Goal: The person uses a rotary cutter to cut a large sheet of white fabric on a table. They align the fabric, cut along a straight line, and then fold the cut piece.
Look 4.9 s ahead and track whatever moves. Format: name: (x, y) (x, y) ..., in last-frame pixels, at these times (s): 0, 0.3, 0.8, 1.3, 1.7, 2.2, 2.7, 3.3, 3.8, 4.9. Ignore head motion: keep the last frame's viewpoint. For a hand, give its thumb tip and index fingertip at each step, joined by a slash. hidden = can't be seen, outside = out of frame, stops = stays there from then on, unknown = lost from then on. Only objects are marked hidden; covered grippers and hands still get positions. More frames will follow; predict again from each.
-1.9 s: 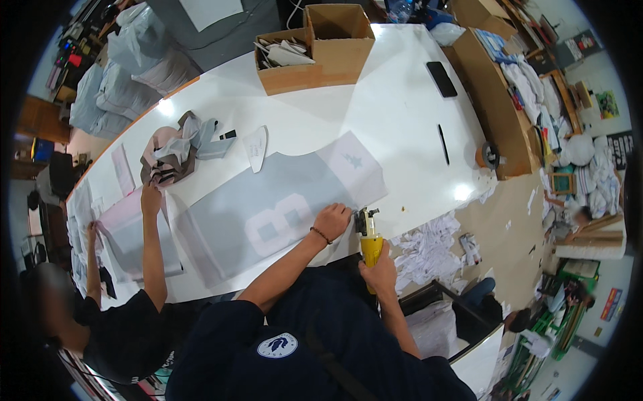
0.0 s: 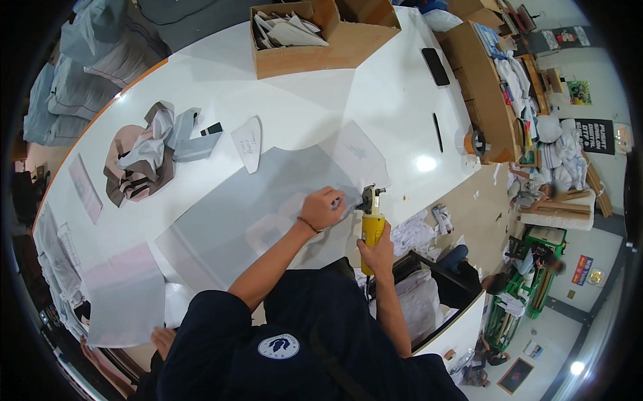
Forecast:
yellow electric rotary cutter: (373, 227) (372, 218) (375, 205) (380, 191) (390, 177) (414, 162) (421, 127) (424, 133) stops
large grey and pink fabric panel with number 8 and star: (273, 208) (273, 208) (273, 208) (273, 208) (273, 208) (273, 208) (273, 208) (252, 210) (250, 217) (149, 248)
left hand: (342, 202)/(343, 199) (297, 186)/(297, 181) (293, 185)/(292, 182) (293, 186)/(293, 183) (293, 185)/(292, 183) (311, 188)/(312, 179) (370, 196)/(374, 189) (256, 271)/(237, 272) (242, 236)/(226, 237) unknown
right hand: (361, 241)/(384, 222) (359, 232)/(383, 215) (362, 218)/(384, 207) (367, 203)/(388, 196) (374, 182)/(386, 185) (405, 172)/(407, 169) (415, 140)/(421, 131) (333, 178)/(328, 150) (320, 242)/(312, 236) (270, 174)/(270, 146)

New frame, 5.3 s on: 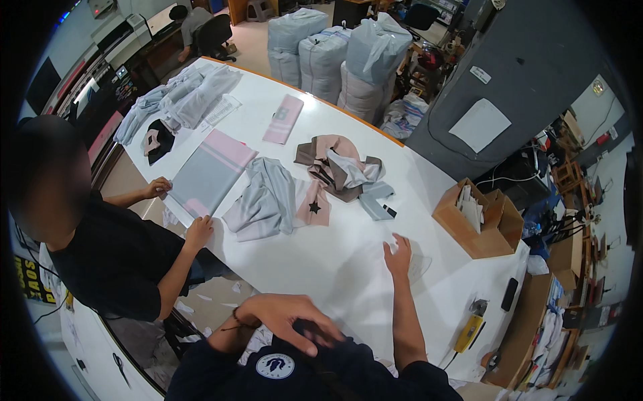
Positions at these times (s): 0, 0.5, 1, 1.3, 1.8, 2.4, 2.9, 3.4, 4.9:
grey fabric strip with black stripes: (377, 202) (376, 193) (372, 193) (375, 194) (391, 198) (384, 205) (306, 154) (310, 189) (305, 171)
left hand: (307, 354)/(336, 338) (271, 361)/(269, 368) (275, 387)/(274, 393) (274, 368)/(271, 374) (284, 238)/(278, 242) (275, 242)/(269, 249) (278, 240)/(270, 249) (282, 238)/(276, 248) (270, 235)/(267, 243)
right hand: (386, 244)/(395, 234) (369, 204)/(377, 195) (373, 198)/(379, 200) (374, 199)/(380, 199) (401, 201)/(402, 196) (399, 209)/(398, 207) (317, 171)/(319, 157) (329, 205)/(346, 174) (378, 297)/(381, 301)

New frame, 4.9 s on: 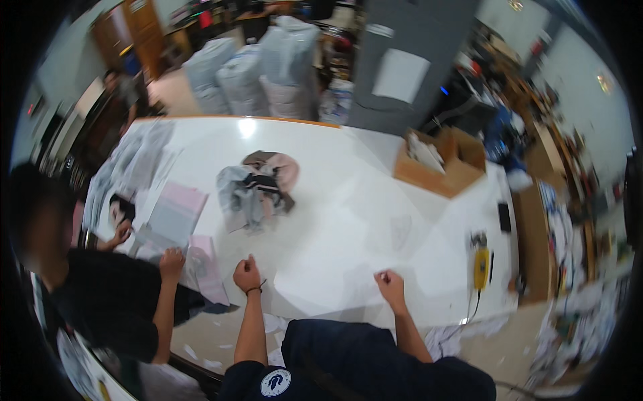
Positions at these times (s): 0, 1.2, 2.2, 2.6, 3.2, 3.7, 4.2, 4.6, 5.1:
white paper pattern template: (401, 232) (451, 133) (418, 153) (418, 146) (415, 143) (414, 143) (425, 150) (417, 141) (420, 145)
left hand: (251, 256)/(251, 265) (318, 277)/(309, 284) (319, 269)/(315, 280) (322, 269)/(317, 280) (319, 272)/(315, 283) (324, 267)/(318, 276) (324, 265)/(319, 274) (318, 273)/(315, 284) (315, 272)/(314, 285)
right hand: (376, 273)/(380, 276) (455, 137)/(453, 136) (421, 160)/(423, 150) (415, 158)/(413, 143) (407, 153)/(420, 141) (409, 160)/(413, 143) (413, 162)/(418, 144) (418, 155)/(425, 137) (426, 154)/(423, 133)

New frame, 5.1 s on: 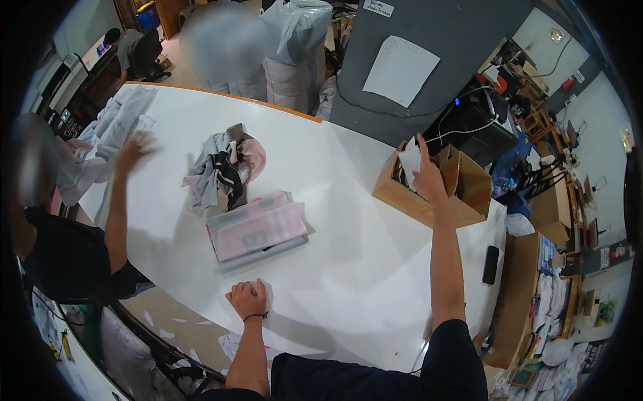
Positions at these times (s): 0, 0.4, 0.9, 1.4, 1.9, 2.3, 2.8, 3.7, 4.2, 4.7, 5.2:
left hand: (258, 282)/(254, 295) (260, 282)/(256, 295) (265, 278)/(261, 290) (261, 276)/(256, 286) (250, 270)/(244, 283) (247, 270)/(240, 282) (256, 274)/(253, 286) (261, 280)/(254, 284) (262, 280)/(255, 286) (256, 275)/(249, 284) (252, 270)/(240, 277)
right hand: (415, 174)/(417, 147) (417, 173)/(426, 157) (402, 204)/(418, 193) (339, 273)/(345, 280) (333, 270)/(339, 263) (338, 289)/(347, 282) (343, 310)/(352, 302) (349, 303)/(355, 299) (345, 304)/(352, 304) (343, 302)/(353, 295) (340, 304)/(344, 303)

